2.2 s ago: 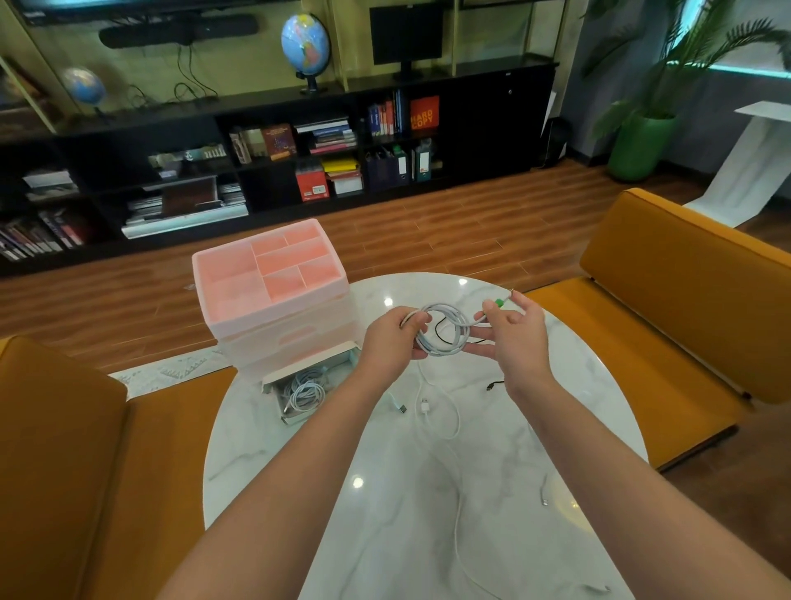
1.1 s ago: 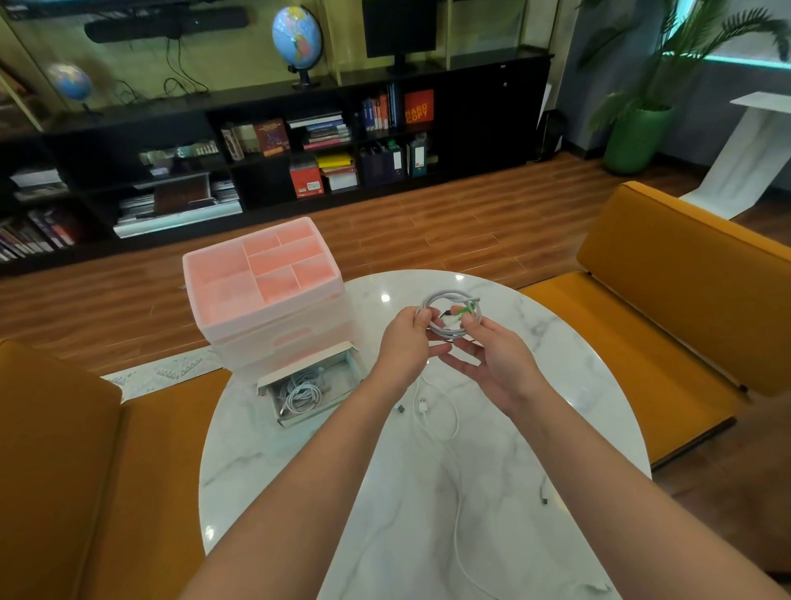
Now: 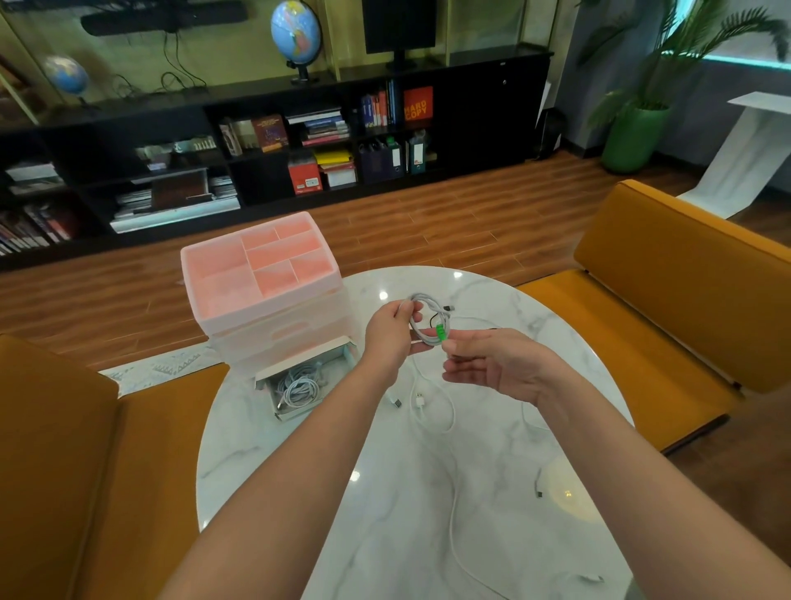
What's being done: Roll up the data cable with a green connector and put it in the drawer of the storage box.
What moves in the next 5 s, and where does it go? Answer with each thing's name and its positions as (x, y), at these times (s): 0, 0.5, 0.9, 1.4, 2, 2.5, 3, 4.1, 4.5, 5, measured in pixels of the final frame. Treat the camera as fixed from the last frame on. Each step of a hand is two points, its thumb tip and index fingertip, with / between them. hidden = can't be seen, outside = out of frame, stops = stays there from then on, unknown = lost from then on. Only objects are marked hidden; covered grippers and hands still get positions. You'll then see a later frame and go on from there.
grey data cable with green connector: (428, 319) (449, 325) (448, 316) (449, 322) (444, 315) (433, 322) (437, 321) (442, 331) (435, 339) (440, 338)
left hand: (406, 303)/(423, 308) (430, 300)/(438, 301) (420, 296)/(433, 298) (421, 308)/(436, 309) (436, 308)/(428, 304) (426, 314)/(421, 309) (435, 322)/(437, 316) (437, 335)/(440, 332) (430, 341)/(426, 354) (442, 350)/(408, 361)
right hand: (442, 351)/(435, 343) (443, 356)/(470, 327) (442, 322)/(471, 307) (450, 336)/(454, 325) (451, 329)/(448, 311) (439, 337)/(451, 320) (448, 329)/(445, 321) (442, 339)/(450, 324) (440, 358)/(446, 332) (434, 353)/(449, 331)

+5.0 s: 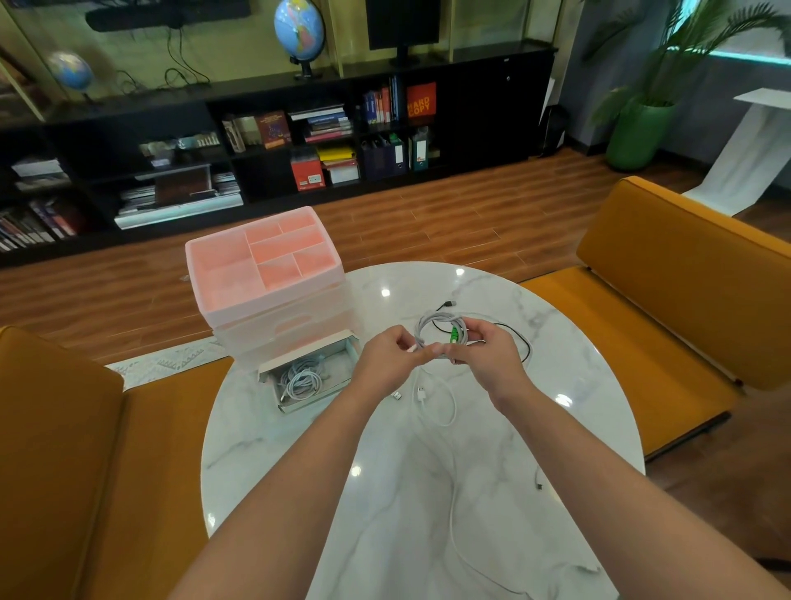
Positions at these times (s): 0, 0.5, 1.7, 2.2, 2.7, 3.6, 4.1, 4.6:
grey data cable with green connector: (441, 332) (439, 324) (428, 348) (383, 361) (337, 366) (331, 362) stops
left hand: (443, 343)/(410, 354) (429, 329)/(429, 337) (417, 333)/(416, 335) (372, 360)/(373, 363) (331, 374)/(324, 373) (319, 382)/(301, 365) (316, 381)/(302, 367) (313, 379)/(303, 367)
right hand: (435, 346)/(450, 324) (446, 341)/(453, 315) (440, 349)/(442, 325) (381, 365)/(390, 360) (353, 371)/(355, 359) (357, 355)/(357, 358) (351, 363)/(356, 354) (349, 360)/(352, 356)

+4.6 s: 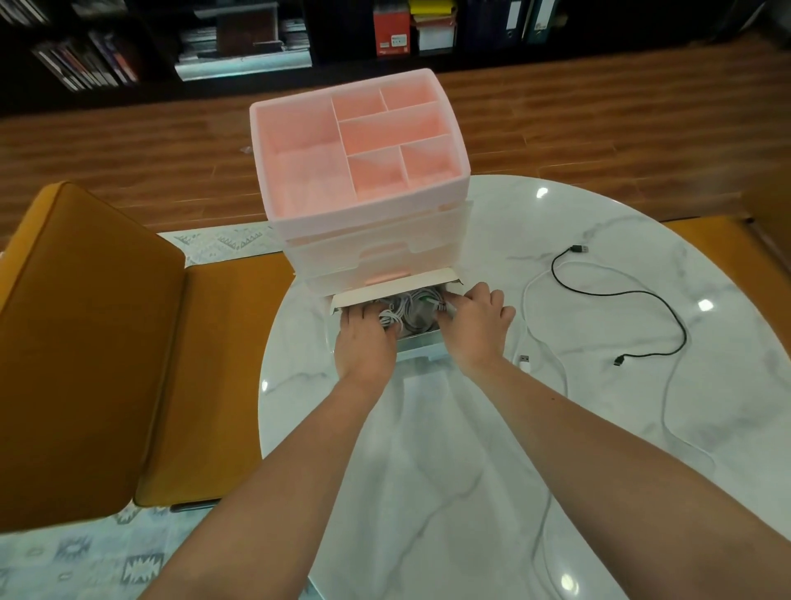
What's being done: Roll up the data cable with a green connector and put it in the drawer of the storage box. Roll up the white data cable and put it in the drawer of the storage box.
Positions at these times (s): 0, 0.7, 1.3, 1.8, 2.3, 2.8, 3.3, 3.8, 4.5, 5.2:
white data cable: (548, 505) (548, 505) (607, 488) (789, 452) (781, 424) outside outside outside (663, 375) (706, 367)
left hand: (394, 321)/(382, 301) (506, 409)/(502, 405) (560, 419)/(565, 410) (625, 355)/(614, 361) (717, 353)/(707, 338) (629, 279)/(655, 315) (724, 284)/(717, 317) (676, 274)/(735, 279) (677, 256)/(681, 242) (674, 326)/(684, 343)
right hand: (443, 306)/(445, 300) (551, 426)/(559, 419) (597, 441)/(586, 436) outside (766, 348)/(749, 334) outside (766, 290)/(729, 295) outside/(757, 273) (674, 373)/(648, 349) (725, 359)/(709, 365)

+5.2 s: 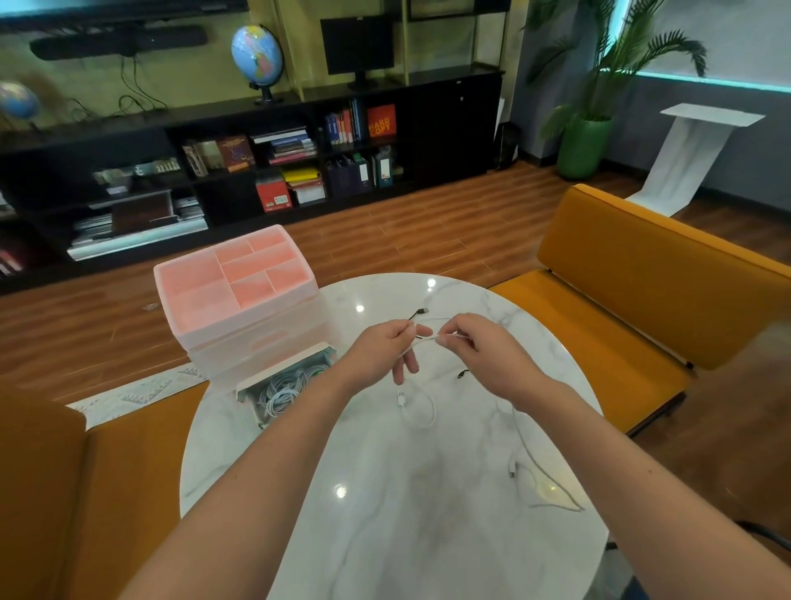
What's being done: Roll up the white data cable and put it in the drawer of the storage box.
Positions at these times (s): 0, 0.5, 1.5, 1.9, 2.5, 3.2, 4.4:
white data cable: (430, 338) (421, 330) (404, 326) (407, 349) (432, 343) (440, 357) (430, 351)
left hand: (414, 323)/(431, 333) (415, 331)/(440, 326) (376, 294)/(401, 287) (382, 288)/(399, 282) (421, 330)/(434, 351) (433, 330)/(440, 352) (422, 318)/(436, 329)
right hand: (439, 332)/(439, 339) (449, 305)/(457, 317) (445, 346)/(437, 354) (433, 365)/(419, 364) (450, 333)/(446, 334) (457, 345)/(460, 344) (448, 358)/(447, 374)

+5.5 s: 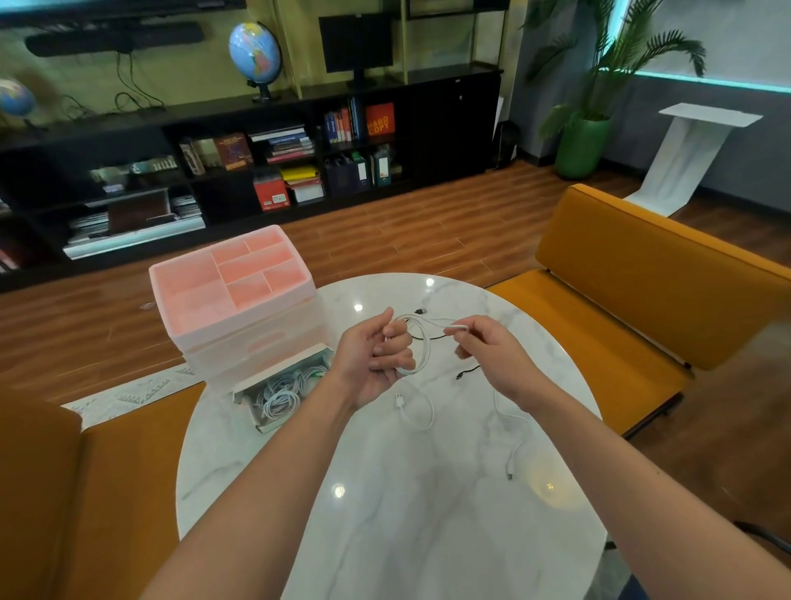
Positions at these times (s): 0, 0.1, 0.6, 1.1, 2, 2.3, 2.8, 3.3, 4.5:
white data cable: (417, 341) (416, 343) (424, 341) (429, 347) (408, 324) (404, 315) (423, 322) (425, 329) (432, 328)
left hand: (397, 312)/(388, 335) (395, 315)/(387, 336) (403, 309)/(399, 333) (417, 310)/(418, 340) (379, 303)/(396, 320) (374, 295)/(392, 312) (393, 301)/(411, 317) (397, 318)/(412, 330) (405, 318)/(422, 331)
right hand: (458, 331)/(445, 329) (456, 334)/(445, 333) (438, 368)/(443, 363) (444, 346)/(428, 343) (442, 330)/(435, 328) (468, 325)/(453, 322) (439, 350)/(443, 342) (436, 342)/(443, 345) (453, 346)/(458, 339)

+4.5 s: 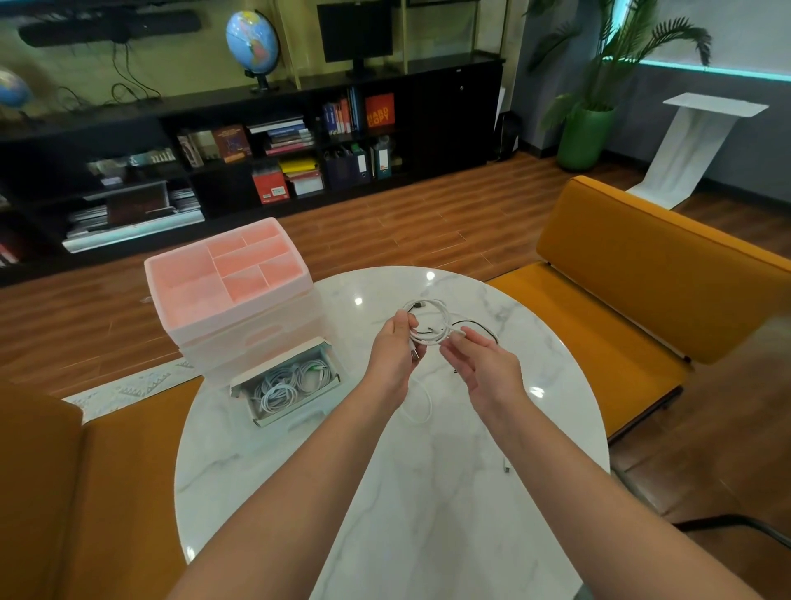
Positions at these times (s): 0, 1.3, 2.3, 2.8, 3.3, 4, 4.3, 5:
white data cable: (429, 322) (433, 315) (435, 327) (414, 326) (433, 330) (449, 337) (446, 338) (429, 336)
left hand: (401, 312)/(419, 324) (412, 306)/(429, 312) (413, 311)/(425, 326) (388, 303)/(401, 317) (408, 309)/(422, 332) (436, 332)/(439, 317) (439, 330)/(432, 321) (419, 317)/(407, 320)
right hand: (450, 339)/(455, 332) (427, 331)/(428, 324) (445, 339)/(442, 354) (436, 356)/(418, 347) (445, 357)/(439, 342) (460, 332)/(456, 337) (458, 333)/(453, 339) (440, 333)/(435, 337)

